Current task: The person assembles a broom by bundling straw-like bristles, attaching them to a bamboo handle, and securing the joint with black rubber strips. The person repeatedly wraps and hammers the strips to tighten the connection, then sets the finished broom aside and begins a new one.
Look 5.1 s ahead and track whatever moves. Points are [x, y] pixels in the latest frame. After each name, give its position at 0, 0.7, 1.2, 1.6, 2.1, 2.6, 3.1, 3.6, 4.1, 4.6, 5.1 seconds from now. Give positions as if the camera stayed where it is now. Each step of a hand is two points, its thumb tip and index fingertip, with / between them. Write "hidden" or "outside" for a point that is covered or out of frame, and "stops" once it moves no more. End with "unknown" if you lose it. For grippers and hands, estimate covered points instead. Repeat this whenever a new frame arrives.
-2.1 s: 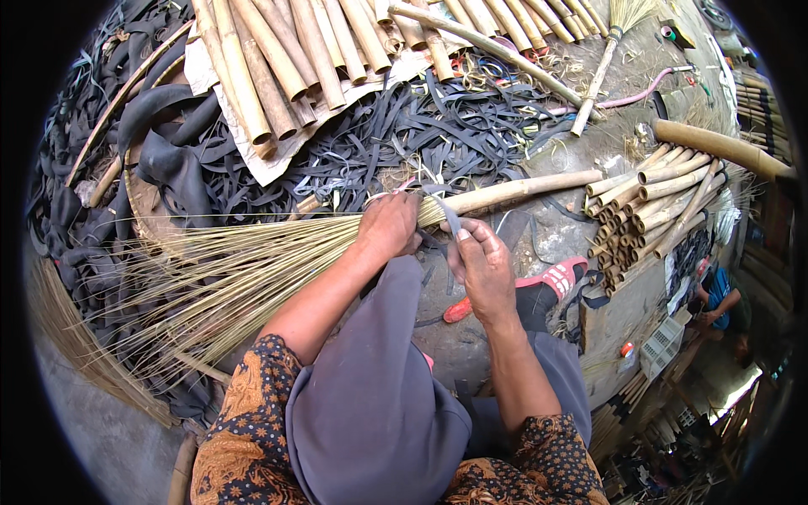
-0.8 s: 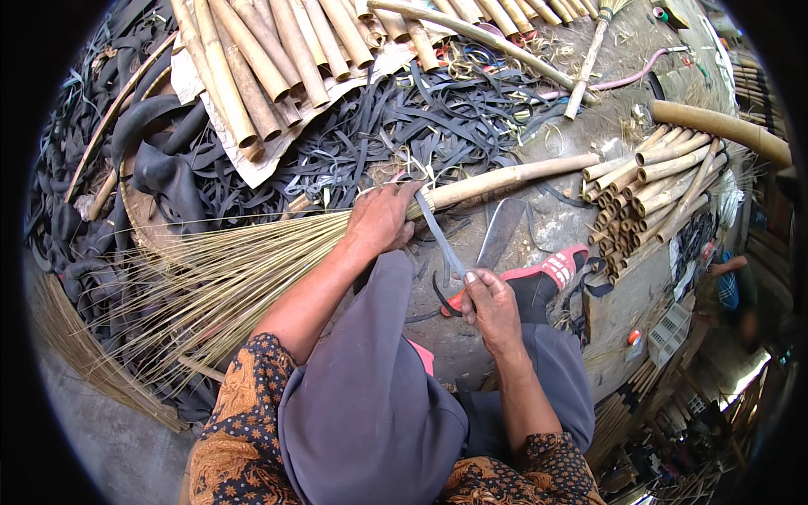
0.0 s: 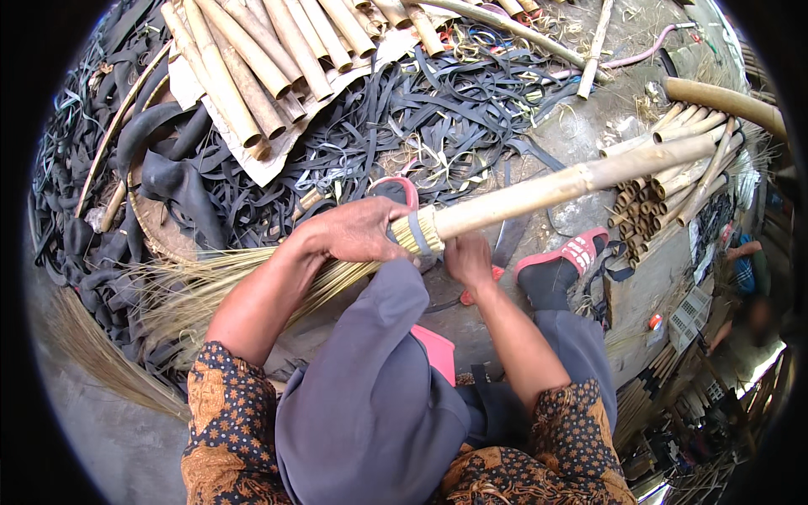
straw broom with bamboo handle: [412, 232] [429, 209] [430, 212] [429, 208] [425, 199] [433, 224] [430, 212] [423, 196] [432, 213] [433, 215] [432, 220]
gray rubber strip: [419, 235] [431, 225] [441, 217] [446, 207] [448, 232] [453, 230] [445, 208] [450, 209] stops
black rubber strip: hidden hidden hidden hidden hidden [418, 229] [428, 219] [419, 203] [430, 208] [429, 218] [429, 223]
left hand: [412, 268]/[424, 242] [425, 232]/[411, 203] [426, 224]/[415, 198] [423, 226]/[411, 193] [403, 206]/[400, 193] [435, 249]/[429, 241] [434, 242]/[411, 198] [414, 213]/[400, 190] [440, 233]/[421, 200] [428, 241]/[423, 211] [439, 251]/[436, 213]
right hand: [444, 230]/[447, 233] [416, 178]/[430, 176] [451, 229]/[443, 238] [456, 209]/[441, 218] [462, 252]/[454, 274] [463, 257]/[456, 271] [450, 225]/[441, 234] [464, 230]/[452, 238] [458, 217]/[452, 225] [467, 235]/[458, 237] [455, 220]/[452, 233]

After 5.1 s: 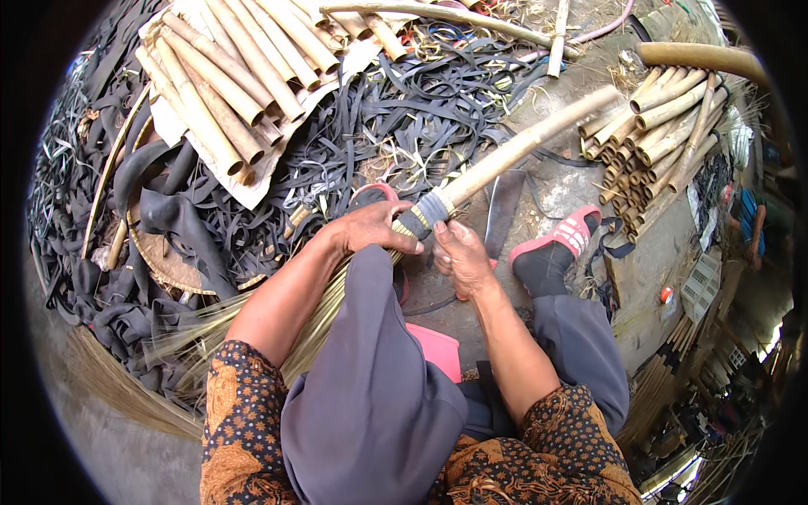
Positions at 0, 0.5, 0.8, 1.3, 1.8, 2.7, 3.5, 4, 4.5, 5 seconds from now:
straw broom with bamboo handle: [414, 221] [415, 213] [412, 211] [420, 219] [408, 207] [403, 206] [405, 208] [419, 205] stops
gray rubber strip: [433, 211] [430, 208] [427, 213] [439, 218] [420, 202] [418, 200] [418, 200] [429, 201] stops
black rubber strip: [412, 223] hidden hidden hidden hidden [403, 204] [403, 209] hidden hidden hidden
machete with red handle: [499, 227] [499, 227] [499, 227] [499, 227] [499, 227] [499, 227] [499, 227] [505, 241] [466, 228] [463, 230]
left hand: [423, 249]/[419, 213] [423, 232]/[405, 193] [423, 228]/[402, 196] [421, 230]/[421, 224] [423, 221]/[401, 203] [421, 214]/[400, 192] [418, 224]/[403, 190] [431, 223]/[407, 196] [423, 214]/[408, 200] [423, 211]/[406, 197]
right hand: [435, 218]/[434, 231] [433, 213]/[436, 228] [443, 232]/[437, 241] [461, 257]/[460, 261] [442, 204]/[444, 184] [425, 222]/[431, 224] [465, 223]/[483, 208] [484, 252]/[495, 255] [473, 246]/[482, 248] [475, 240]/[484, 249]

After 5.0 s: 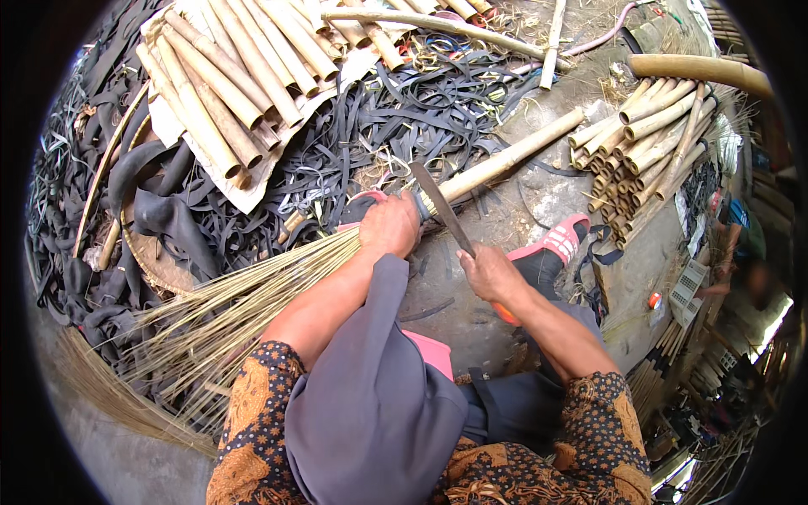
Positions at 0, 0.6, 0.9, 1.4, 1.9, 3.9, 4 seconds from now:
gray rubber strip: [420, 205] [418, 200] [417, 204] [418, 203] [412, 199] [404, 205] [405, 205]
machete with red handle: [460, 236] [476, 225] [480, 224] [468, 235] [458, 238] [454, 230] [471, 224]
left hand: [416, 219]/[400, 204] [417, 214]/[396, 188] [415, 228]/[393, 201] [416, 226]/[395, 198] [414, 219]/[394, 187] stops

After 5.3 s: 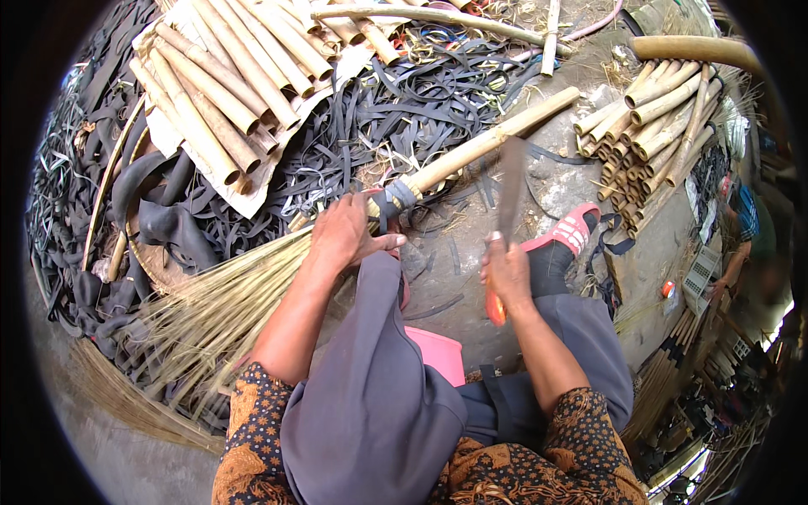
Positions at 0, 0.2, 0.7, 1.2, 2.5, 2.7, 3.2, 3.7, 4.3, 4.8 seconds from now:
straw broom with bamboo handle: [383, 203] [379, 200] [387, 205] [414, 220] [404, 203] [415, 212] [417, 217] [414, 211] [403, 222] [400, 230]
gray rubber strip: [399, 194] [397, 191] [412, 190] [438, 207] [425, 187] [437, 199] [437, 203] [432, 198] hidden hidden
black rubber strip: [383, 207] [381, 204] [399, 213] [418, 221] [412, 211] [431, 225] [449, 231] [485, 246] hidden hidden
machete with red handle: [505, 221] [525, 216] stops
left hand: [396, 241]/[366, 193] [374, 242]/[357, 194] [379, 235]/[368, 201] [399, 264]/[398, 220] [394, 252]/[379, 201] [402, 259]/[391, 209] [407, 252]/[396, 223] [402, 261]/[382, 216] [400, 265]/[379, 214] [387, 259]/[386, 223]
right hand: [490, 240]/[487, 247] [504, 220]/[522, 214] [382, 228]/[383, 216] [452, 217]/[452, 208] [429, 231]/[430, 240] [445, 249]/[448, 250] [460, 246]/[466, 248] [497, 302]/[501, 302] [405, 193]/[414, 185] [389, 222]/[406, 215]

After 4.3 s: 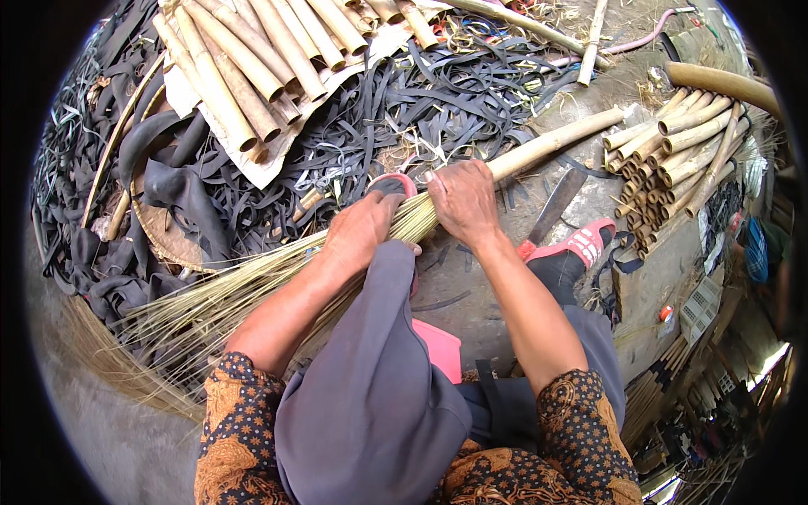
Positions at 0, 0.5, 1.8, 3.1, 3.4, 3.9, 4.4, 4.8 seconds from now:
straw broom with bamboo handle: [423, 212] [419, 220] [412, 215] [409, 210] [422, 200] [426, 192] stops
black rubber strip: hidden hidden hidden hidden hidden [462, 206] [444, 208] [422, 189]
left hand: [414, 256]/[399, 200] [403, 247]/[405, 210] [410, 251]/[383, 209] [404, 241]/[381, 206] [412, 235]/[392, 200] [410, 228]/[393, 193] [413, 227]/[399, 190] [412, 222]/[402, 171]
right hand: [430, 183]/[438, 175] [409, 210]/[426, 205] [406, 209]/[423, 198] [403, 215]/[421, 189] [438, 188]/[450, 161] [463, 218]/[473, 207] [455, 225]/[445, 229] [431, 197]/[424, 210]

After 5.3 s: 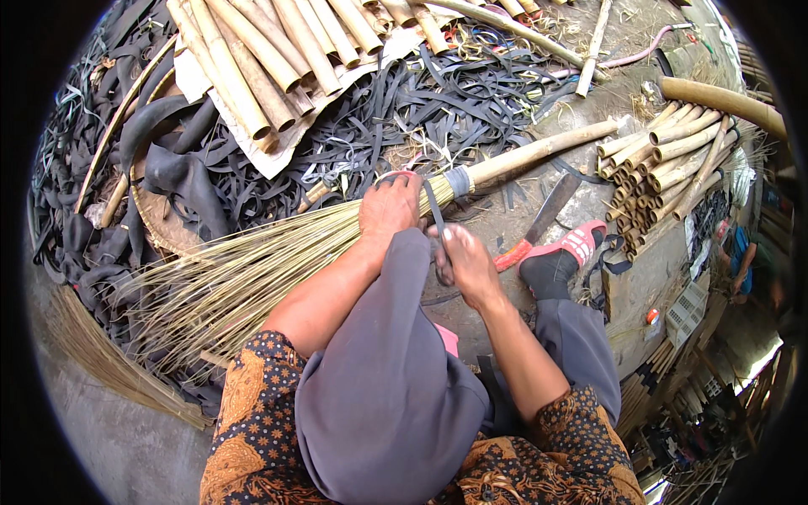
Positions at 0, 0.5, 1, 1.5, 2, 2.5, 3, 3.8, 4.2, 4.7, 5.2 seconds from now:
straw broom with bamboo handle: [436, 191] [447, 228] [436, 193] [433, 198] [437, 196] [449, 197] [451, 200] [438, 188] [433, 180] stops
gray rubber strip: [458, 182] [480, 217] [459, 181] [455, 187] [458, 189] [473, 189] [474, 191] [460, 180] [454, 171] stops
black rubber strip: [436, 213] [436, 234] [425, 186] [426, 209] [433, 212] [440, 204] [442, 206] [432, 197] [407, 155] [407, 155] hidden
left hand: [417, 219]/[412, 183] [431, 267]/[436, 232] [426, 230]/[414, 189] [419, 225]/[418, 197] [416, 210]/[409, 180] [437, 225]/[419, 193] [422, 239]/[417, 189] [408, 207]/[402, 191] [413, 215]/[399, 184] stops
right hand: [446, 233]/[432, 241] [451, 212]/[454, 209] [453, 205]/[455, 207] [453, 202]/[441, 227] [450, 229]/[442, 242] [450, 212]/[453, 224] [449, 205]/[451, 223] [447, 203]/[438, 223] [495, 227]/[487, 234] [460, 224]/[469, 215] [540, 226]/[539, 226]

